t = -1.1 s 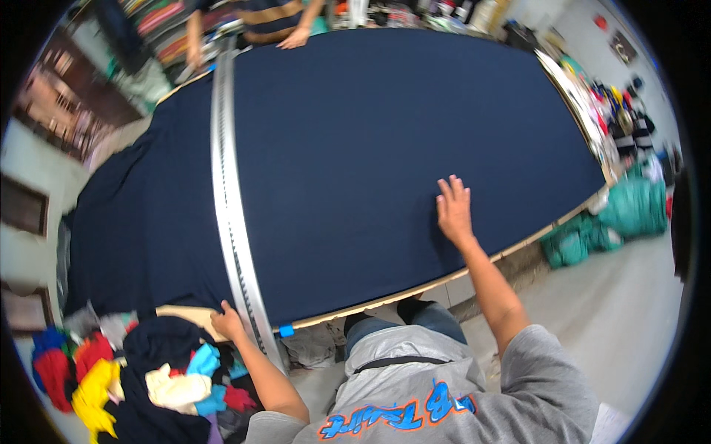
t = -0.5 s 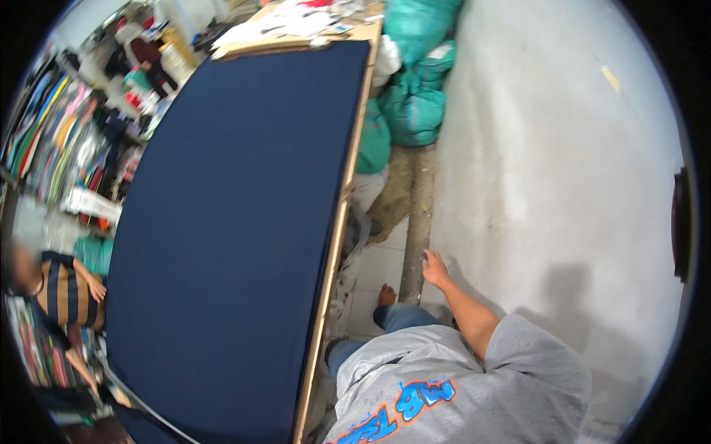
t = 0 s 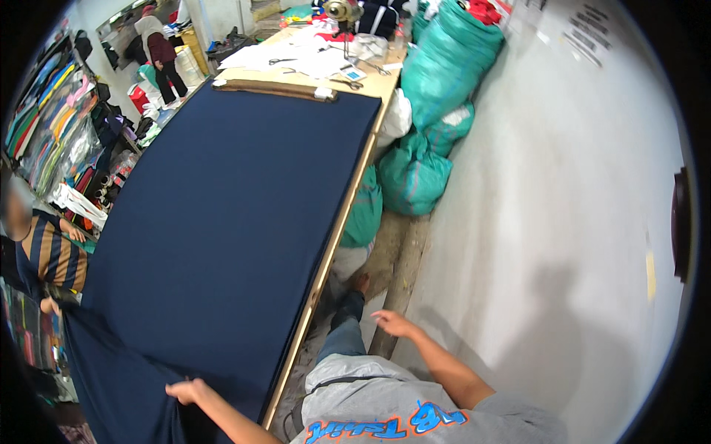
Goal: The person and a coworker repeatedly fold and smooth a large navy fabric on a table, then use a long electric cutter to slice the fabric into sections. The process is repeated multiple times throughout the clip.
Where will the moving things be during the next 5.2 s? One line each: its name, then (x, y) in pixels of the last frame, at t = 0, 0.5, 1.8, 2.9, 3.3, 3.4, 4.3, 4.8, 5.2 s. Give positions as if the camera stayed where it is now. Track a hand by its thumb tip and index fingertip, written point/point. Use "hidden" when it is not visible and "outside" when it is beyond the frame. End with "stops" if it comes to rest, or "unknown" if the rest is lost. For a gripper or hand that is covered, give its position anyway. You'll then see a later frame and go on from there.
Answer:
large navy fabric: (189, 289) (190, 228) (212, 176) (198, 231) (208, 260) (209, 260) (221, 258) (222, 252) (226, 250)
left hand: (165, 382)/(179, 382) (261, 180)/(276, 187) (292, 135)/(295, 140) (194, 315)/(199, 315) (256, 385)/(257, 383) (255, 380)/(258, 379) (264, 398)/(269, 400) stops
right hand: (379, 319)/(374, 315) (359, 207)/(352, 208) (314, 119)/(313, 136) (297, 126)/(295, 135) (320, 201)/(324, 200) (323, 206)/(326, 199) (328, 192)/(330, 189) (333, 196)/(336, 193) (334, 195)/(337, 193)

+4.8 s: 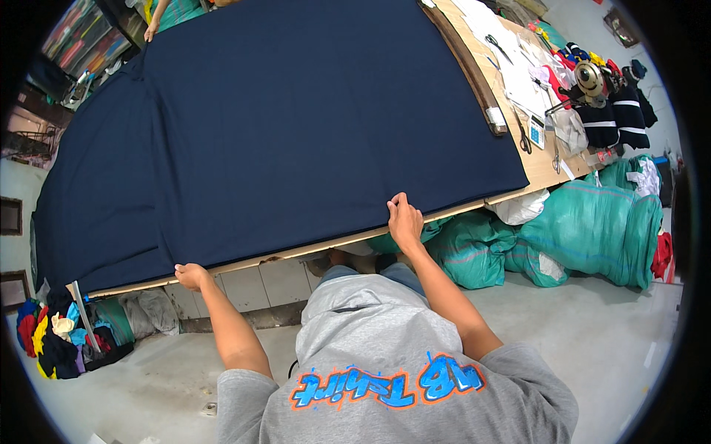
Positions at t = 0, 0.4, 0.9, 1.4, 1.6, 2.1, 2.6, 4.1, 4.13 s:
large navy fabric: (261, 133) (266, 136) (281, 120) (281, 120) (281, 120) (281, 120) (281, 120) (135, 193) (139, 192)
long brown bar with white ends: (471, 62) (471, 62) (471, 62) (469, 60) (468, 59) (466, 57) (389, 52) (181, 108) (181, 108)
left hand: (175, 266)/(181, 268) (174, 266)/(180, 269) (237, 209)/(225, 201) (302, 194)/(288, 177) (299, 196)/(284, 180) (330, 219)/(308, 209) (439, 341)/(439, 281) (96, 283)/(102, 280) (95, 282)/(102, 281)
right hand: (390, 202)/(395, 203) (391, 203)/(396, 204) (354, 197)/(356, 180) (339, 199)/(343, 172) (390, 172)/(399, 149) (480, 125)/(495, 118) (410, 135)/(430, 127) (203, 225)/(206, 228) (209, 223)/(212, 225)

